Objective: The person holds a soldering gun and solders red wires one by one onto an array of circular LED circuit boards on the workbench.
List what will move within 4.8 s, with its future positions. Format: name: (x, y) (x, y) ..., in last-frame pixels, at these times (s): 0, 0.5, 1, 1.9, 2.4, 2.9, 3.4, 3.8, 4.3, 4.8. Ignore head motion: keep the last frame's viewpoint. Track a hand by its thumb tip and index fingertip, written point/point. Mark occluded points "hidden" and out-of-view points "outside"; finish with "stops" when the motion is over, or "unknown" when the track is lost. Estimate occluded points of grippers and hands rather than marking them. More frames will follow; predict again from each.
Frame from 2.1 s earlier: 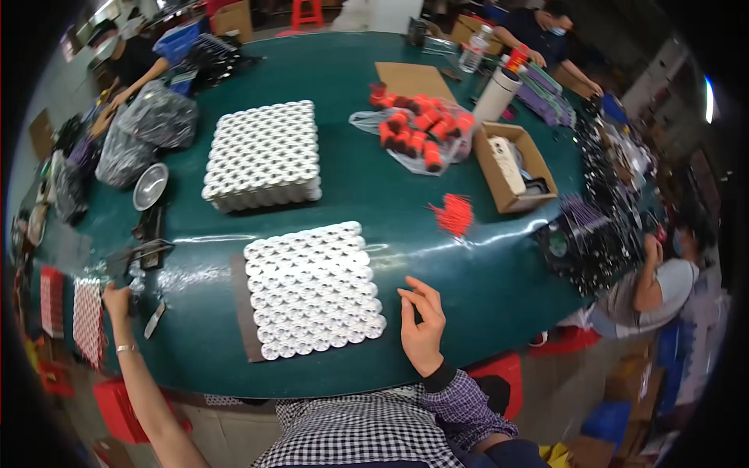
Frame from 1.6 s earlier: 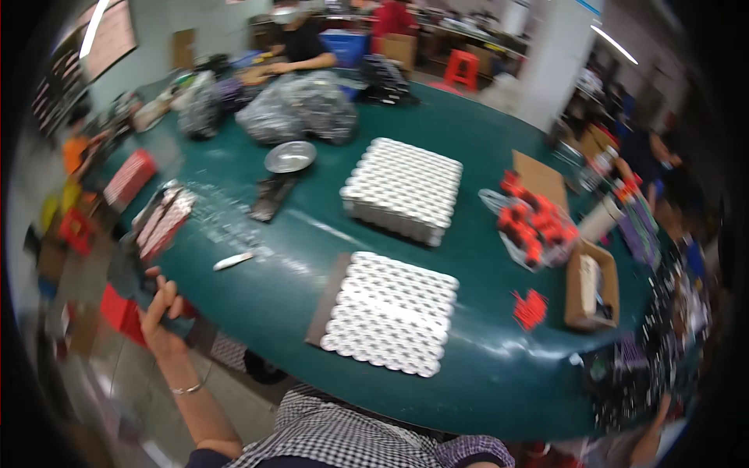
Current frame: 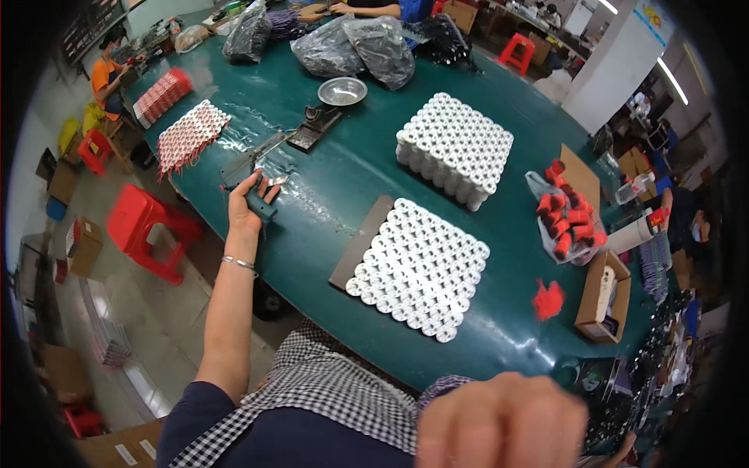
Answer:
dark green soldering gun: (242, 173) (241, 152) (220, 190) (296, 192) (310, 197) (288, 209) (300, 208) (313, 205) (310, 217) (287, 238)
pile of short red wires: (548, 301) (548, 301) (548, 301) (541, 296) (504, 262) (512, 266) stops
left hand: (254, 176)/(257, 171) (250, 157)/(254, 152) (233, 208)/(245, 187) (303, 227)/(310, 195) (316, 235)/(325, 203) (296, 246)/(305, 215) (305, 245)/(314, 214) (320, 241)/(327, 210) (319, 258)/(326, 230) (297, 280)/(308, 249)
right hand: outside outside (427, 308)/(464, 290) (524, 313)/(552, 287) (493, 278)/(512, 251) (518, 280)/(526, 269) (522, 283)/(524, 278) (520, 273)/(522, 266) (509, 269)/(511, 263) (515, 266)/(517, 263)

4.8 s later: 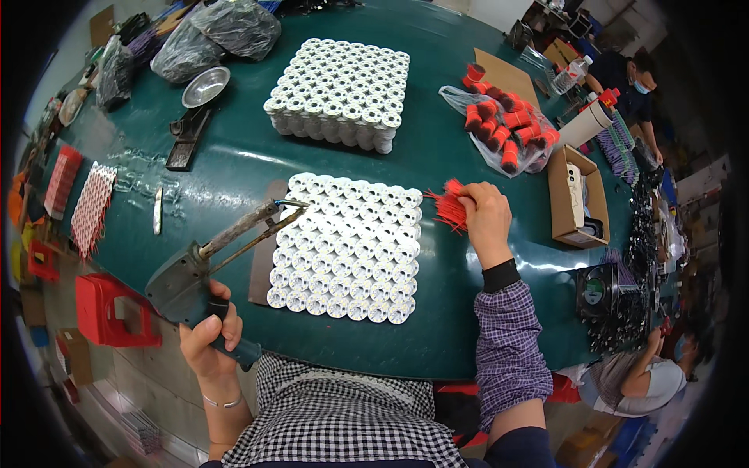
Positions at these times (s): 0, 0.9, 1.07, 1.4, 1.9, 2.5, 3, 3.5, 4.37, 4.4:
dark green soldering gun: (185, 281) (223, 306) (234, 317) (241, 321) (264, 340) (312, 357) (323, 357) (312, 363) stops
small bunch of red wires: (461, 194) (446, 251) (428, 297) (441, 307) (423, 313) (406, 315) (403, 315) (403, 316) (395, 322) (395, 322)
left hand: (213, 322)/(213, 280) (238, 339)/(250, 311) (251, 350)/(261, 325) (260, 355)/(266, 330) (274, 371)/(277, 332) (323, 379)/(320, 361) (332, 374)/(327, 357) (326, 378)/(320, 362) stops
right hand: (463, 197)/(464, 193) (458, 260)/(453, 252) (440, 304)/(436, 296) (451, 314)/(451, 311) (433, 320)/(430, 315) (414, 322)/(411, 311) (415, 324)/(410, 311) (413, 324)/(410, 311) (408, 330)/(404, 318) (407, 330)/(404, 317)

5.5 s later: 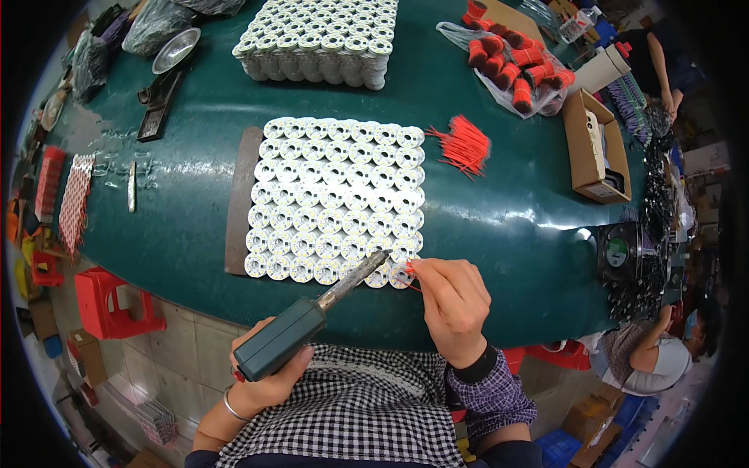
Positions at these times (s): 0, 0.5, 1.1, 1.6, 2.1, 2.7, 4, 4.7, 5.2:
dark green soldering gun: (289, 332) (306, 321) (311, 321) (250, 305) (265, 305) (300, 318) (302, 323) (308, 304) (315, 301)
small bunch of red wires: (411, 268) (402, 265) (401, 267) (394, 262) (444, 247) (407, 259) (406, 257) (404, 240) (403, 243)
left hand: (306, 356)/(300, 333) (318, 343)/(313, 320) (322, 339)/(314, 326) (265, 322)/(254, 295) (284, 329)/(271, 301) (314, 341)/(307, 317) (317, 343)/(310, 325) (319, 325)/(312, 302) (324, 321)/(319, 303)
right hand: (423, 279)/(420, 264) (418, 276)/(412, 261) (419, 280)/(411, 263) (411, 274)/(408, 257) (460, 262)/(453, 246) (424, 272)/(421, 257) (424, 270)/(419, 255) (422, 258)/(416, 239) (421, 256)/(417, 241)

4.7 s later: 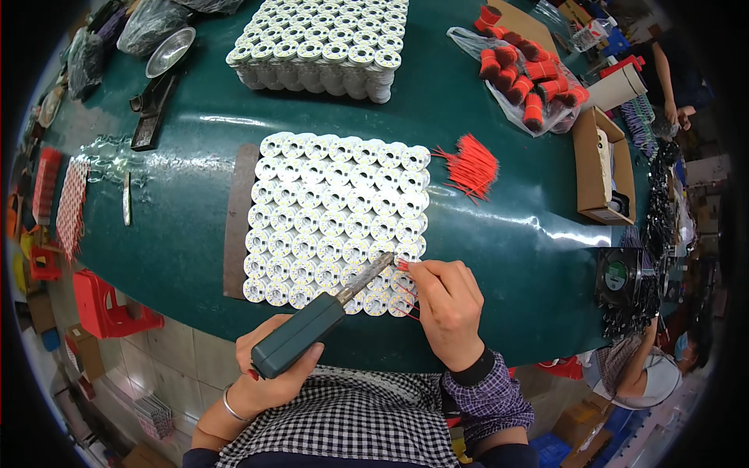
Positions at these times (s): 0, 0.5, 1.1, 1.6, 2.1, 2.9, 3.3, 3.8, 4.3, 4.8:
dark green soldering gun: (307, 329) (314, 326) (300, 329) (317, 321) (321, 320) (301, 309) (313, 305) (316, 304) (315, 307) (302, 306)
small bunch of red wires: (404, 266) (404, 267) (409, 266) (410, 261) (411, 261) (407, 244) (406, 243) (406, 244) (407, 244) (415, 241)
left hand: (317, 349)/(311, 326) (322, 346)/(318, 329) (315, 351)/(308, 328) (325, 341)/(320, 321) (328, 341)/(324, 326) (317, 334)/(310, 309) (321, 329)/(316, 308) (324, 327)/(319, 307) (322, 329)/(316, 312) (318, 330)/(313, 305)
right hand: (422, 283)/(416, 266) (420, 281)/(418, 267) (427, 281)/(423, 265) (426, 278)/(423, 260) (426, 275)/(424, 262) (427, 263)/(422, 244) (423, 259)/(419, 242) (424, 262)/(419, 242) (424, 262)/(419, 243) (430, 259)/(427, 240)

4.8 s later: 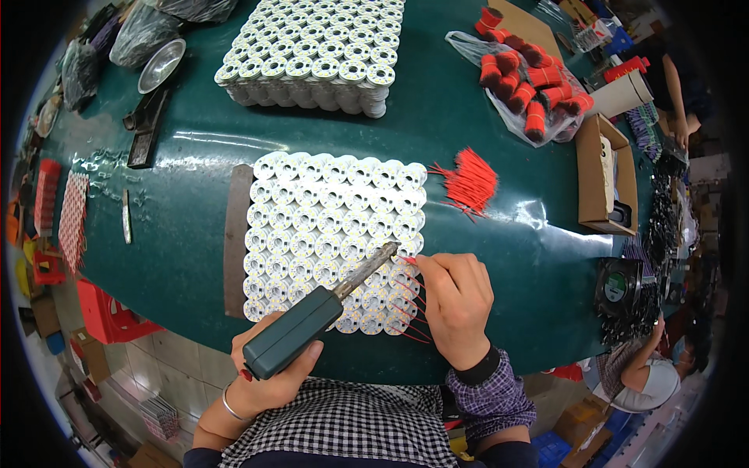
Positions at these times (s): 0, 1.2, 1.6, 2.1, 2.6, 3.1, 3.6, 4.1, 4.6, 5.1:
dark green soldering gun: (301, 325) (320, 316) (319, 316) (322, 316) (292, 322) (305, 304) (316, 301) (291, 308) (305, 297) (317, 293)
small bunch of red wires: (411, 261) (408, 256) (408, 257) (408, 258) (410, 257) (403, 240) (403, 240) (401, 240) (412, 233) (409, 234)
left hand: (317, 348)/(311, 324) (326, 336)/(319, 326) (327, 337)/(323, 323) (327, 337)/(323, 327) (310, 345)/(304, 319) (318, 327)/(313, 301) (326, 322)/(320, 307) (310, 332)/(302, 309) (319, 322)/(315, 295) (328, 316)/(323, 295)
right hand: (426, 277)/(423, 260) (424, 273)/(420, 256) (424, 273)/(420, 256) (424, 274)/(420, 257) (428, 272)/(426, 255) (424, 256)/(417, 239) (421, 256)/(415, 240) (420, 257)/(415, 240) (430, 250)/(427, 236) (427, 250)/(423, 235)

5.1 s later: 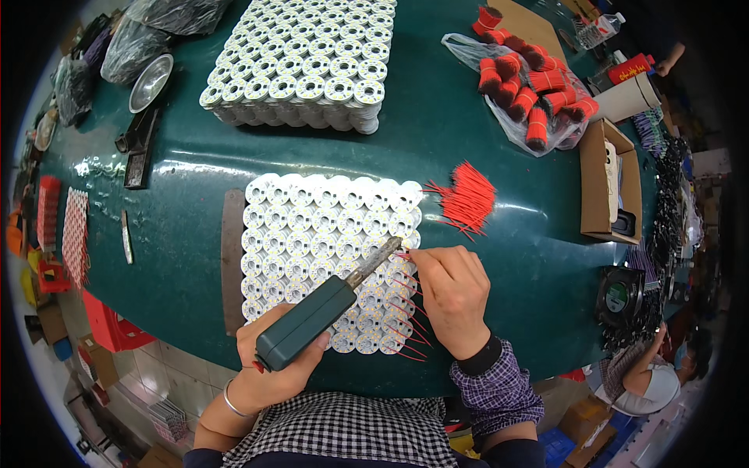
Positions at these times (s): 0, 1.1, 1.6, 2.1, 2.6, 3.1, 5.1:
dark green soldering gun: (314, 316) (290, 319) (310, 301) (316, 299) (303, 305) (326, 290) (186, 262)
small bunch of red wires: (405, 254) (408, 243) (401, 234) (402, 234) (405, 234) (413, 229) hidden
left hand: (325, 338)/(319, 318) (310, 341)/(301, 315) (321, 323)/(314, 303) (324, 322)/(316, 316) (319, 328)/(313, 305) (333, 314)/(327, 302) (225, 294)/(197, 252)
right hand: (424, 269)/(419, 254) (425, 258)/(421, 244) (418, 248)/(412, 237) (419, 249)/(413, 236) (420, 248)/(417, 236) (424, 242)/(422, 231) (475, 218)/(475, 205)

